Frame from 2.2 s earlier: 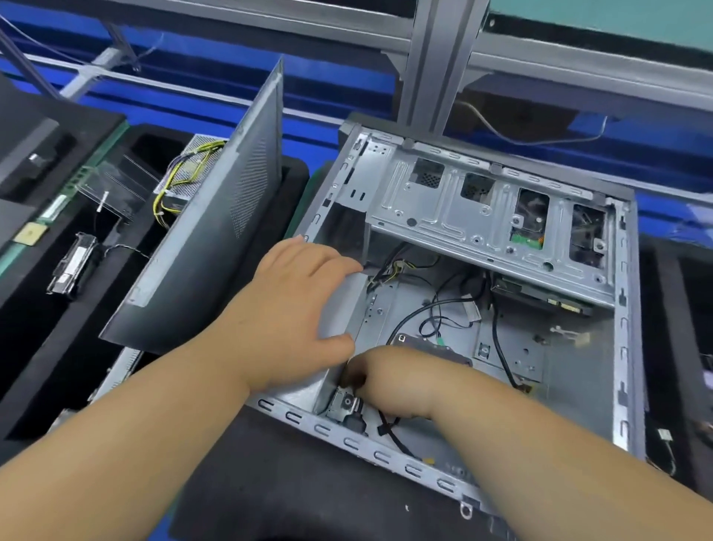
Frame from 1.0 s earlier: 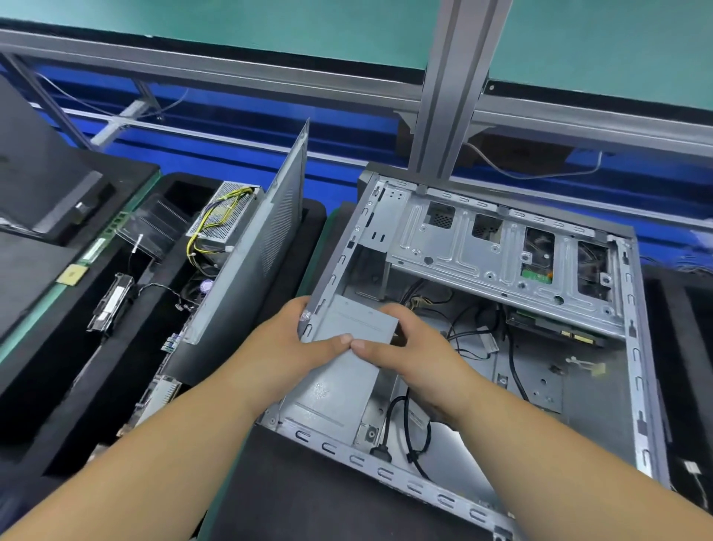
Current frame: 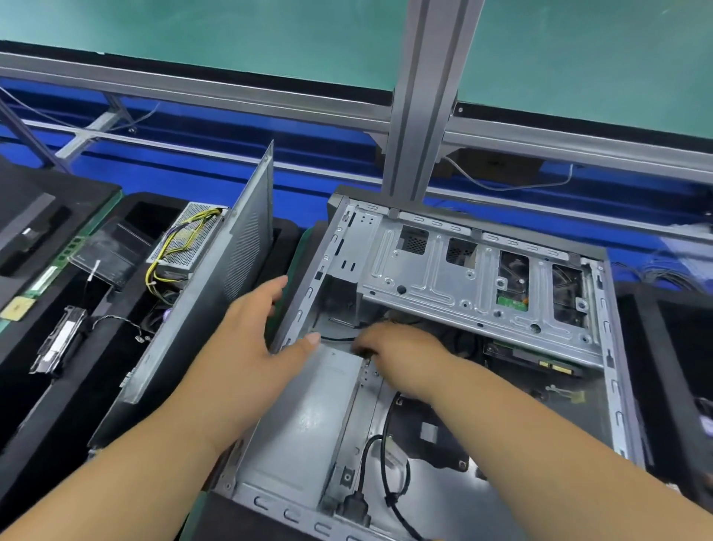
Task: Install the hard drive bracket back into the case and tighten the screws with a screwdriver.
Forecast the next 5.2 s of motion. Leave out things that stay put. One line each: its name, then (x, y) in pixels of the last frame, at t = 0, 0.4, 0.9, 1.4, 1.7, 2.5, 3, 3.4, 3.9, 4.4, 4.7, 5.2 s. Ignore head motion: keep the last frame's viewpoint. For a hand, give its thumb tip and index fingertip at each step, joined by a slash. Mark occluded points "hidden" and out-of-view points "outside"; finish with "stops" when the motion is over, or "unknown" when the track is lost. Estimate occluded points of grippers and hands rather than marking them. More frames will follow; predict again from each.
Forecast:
grey power supply unit: (303, 422) (303, 422) (303, 422) (339, 403) (311, 459) (315, 391) (311, 394) (315, 387) (329, 364) (324, 370) (330, 367) (317, 382)
left hand: (313, 337)/(285, 270) (333, 329)/(308, 259) (354, 349)/(340, 301) (351, 416)/(347, 368) (357, 385)/(354, 358) (288, 373)/(283, 327) (247, 453)/(253, 455) (272, 423)/(288, 427) (335, 440)/(323, 417) (327, 437)/(322, 416) (331, 441)/(325, 419) (283, 510)/(265, 481)
right hand: (385, 354)/(348, 344) (374, 353)/(363, 347) (371, 342)/(350, 326) (376, 346)/(353, 333) (372, 336)/(361, 333) (319, 328)/(326, 328) (324, 351)/(327, 347) (320, 353)/(328, 353) (342, 327)/(350, 330) (333, 337)/(342, 330) (336, 333)/(345, 332) (333, 352)/(345, 338)

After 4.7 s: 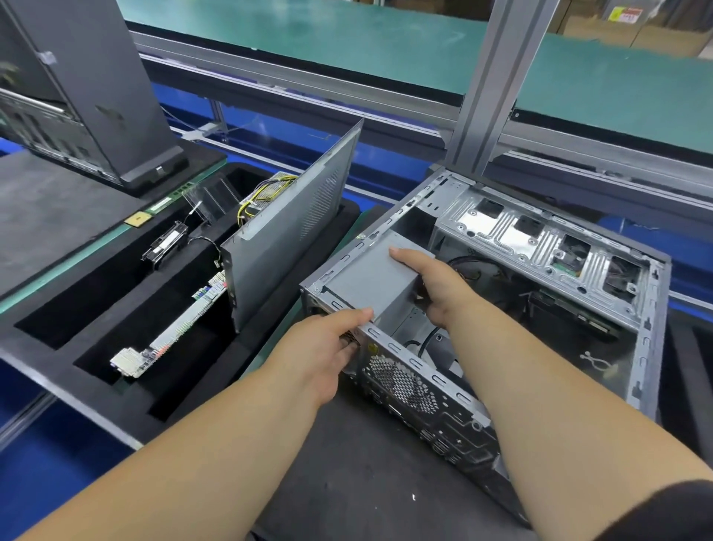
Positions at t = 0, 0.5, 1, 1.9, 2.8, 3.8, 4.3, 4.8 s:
grey power supply unit: (377, 281) (361, 296) (359, 320) (353, 327) (349, 329) (356, 323) (350, 329) (359, 319)
left hand: (372, 316)/(368, 308) (327, 355)/(309, 351) (332, 407)/(318, 365) (332, 406)/(309, 365) (333, 397)/(307, 367) (333, 389)/(309, 363) (328, 402)/(309, 366) (329, 380)/(312, 354)
right hand: (388, 251)/(393, 260) (383, 266)/(390, 271) (386, 253)/(365, 284) (381, 318)/(375, 298) (379, 301)/(366, 291) (372, 271)/(379, 289) (374, 301)/(367, 298) (381, 287)/(380, 283)

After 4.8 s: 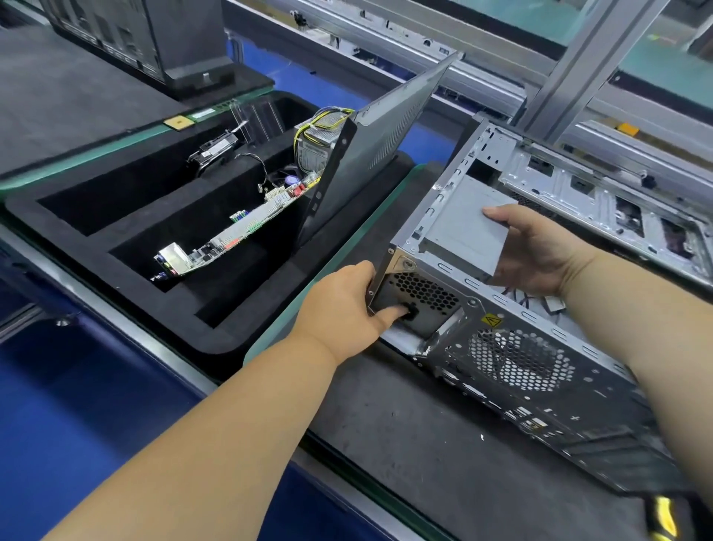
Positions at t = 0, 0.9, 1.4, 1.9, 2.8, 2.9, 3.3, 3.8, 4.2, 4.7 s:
grey power supply unit: (457, 243) (462, 237) (471, 233) (470, 233) (530, 214) (544, 208) (673, 149) outside outside outside
left hand: (405, 308)/(381, 284) (408, 223)/(448, 180) (431, 205)/(458, 178) (435, 199)/(456, 187) (457, 217)/(501, 160) (459, 221)/(506, 147) (592, 214)/(582, 61) (690, 54)/outside outside (671, 106)/(655, 138)
right hand: (483, 215)/(462, 221) (511, 258)/(468, 199) (513, 253)/(473, 200) (506, 276)/(481, 219) (561, 240)/(540, 148) (591, 238)/(574, 136) outside outside outside outside

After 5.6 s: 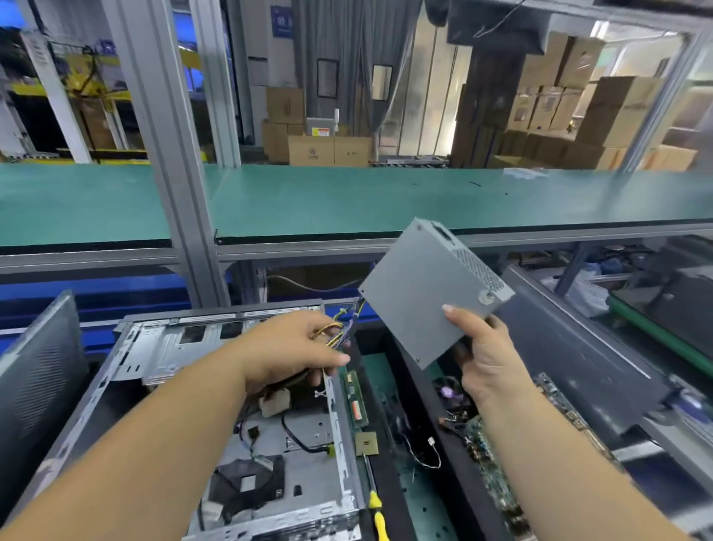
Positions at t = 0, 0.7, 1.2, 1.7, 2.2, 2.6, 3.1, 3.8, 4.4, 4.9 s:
grey power supply unit: (432, 290) (409, 329) (394, 325) (397, 339) (391, 347) (380, 338) (385, 341) (383, 346) stops
open computer case: (217, 429) (217, 429) (217, 429) (217, 429) (217, 429) (217, 429) (217, 429) (217, 429) (200, 461) (167, 484)
yellow and black screwdriver: (377, 511) (377, 511) (377, 511) (377, 511) (377, 511) (377, 511) (377, 511) outside (359, 448) (327, 436)
left hand: (344, 361)/(340, 353) (391, 338)/(400, 332) (402, 329)/(393, 328) (401, 339)/(387, 345) (386, 337)/(376, 343) (372, 301)/(361, 318) (393, 318)/(387, 335) (233, 463)/(247, 465) (201, 532)/outside outside
right hand: (441, 308)/(461, 301) (397, 335)/(439, 341) (386, 341)/(421, 343) (379, 357)/(418, 351) (371, 347)/(410, 340) (366, 346)/(405, 335) (388, 357)/(400, 348) (381, 520)/(388, 514) (342, 450)/(355, 466) (347, 447)/(338, 454)

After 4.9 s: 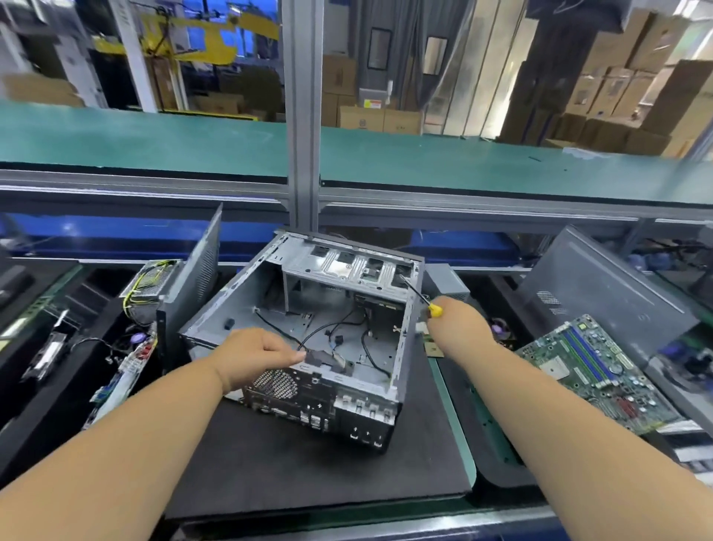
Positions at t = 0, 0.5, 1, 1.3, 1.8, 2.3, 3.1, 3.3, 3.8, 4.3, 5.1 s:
open computer case: (312, 335) (321, 350) (343, 344) (352, 339) (347, 333) (344, 335) (314, 328) (315, 330) (344, 328) (348, 328) (343, 334)
yellow and black screwdriver: (432, 309) (416, 314) (432, 323) (435, 326) (454, 314) (456, 324) (410, 330) (408, 339) (373, 369) (407, 303) (402, 335)
left hand: (310, 353)/(277, 372) (323, 350)/(315, 366) (301, 360)/(274, 316) (279, 346)/(273, 300) (251, 323)/(265, 279) (301, 312)/(302, 279) (352, 348)/(335, 346) (362, 350)/(340, 345) (322, 321)/(313, 316) (338, 357)/(291, 324) (268, 340)/(266, 286)
right hand: (442, 322)/(435, 326) (436, 325)/(403, 303) (443, 349)/(432, 321) (434, 343)/(448, 342) (450, 316)/(455, 325) (430, 339)/(458, 341) (445, 336)/(401, 323) (440, 351)/(408, 333) (392, 400)/(408, 370) (409, 311)/(423, 314) (388, 351)/(417, 353)

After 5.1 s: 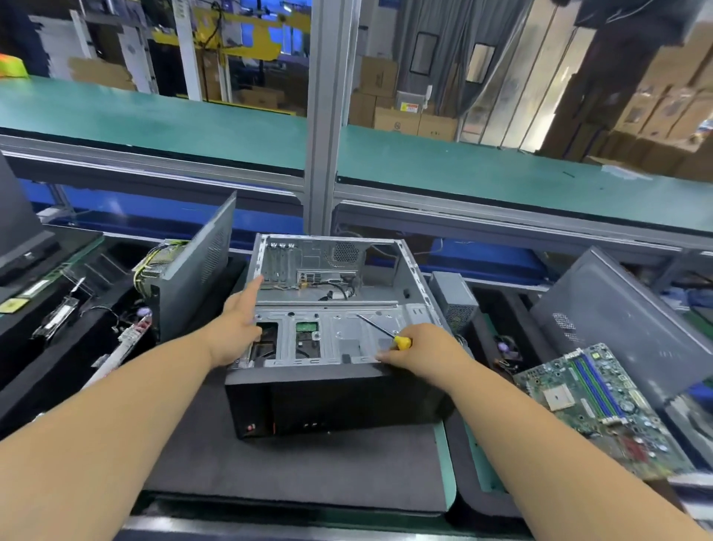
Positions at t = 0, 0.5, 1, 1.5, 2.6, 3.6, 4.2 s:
yellow and black screwdriver: (399, 341) (372, 319) (343, 265) (332, 261) (438, 257) (482, 256) (328, 265)
left hand: (258, 328)/(262, 274) (248, 313)/(268, 279) (292, 307)/(300, 299) (311, 306)/(312, 305) (406, 267)/(412, 269) (379, 266)/(398, 266) (304, 325)/(304, 317)
right hand: (375, 355)/(404, 360) (380, 337)/(377, 325) (345, 267)/(350, 259) (329, 242)/(339, 254) (406, 264)/(411, 258) (470, 261)/(465, 257) (323, 242)/(326, 249)

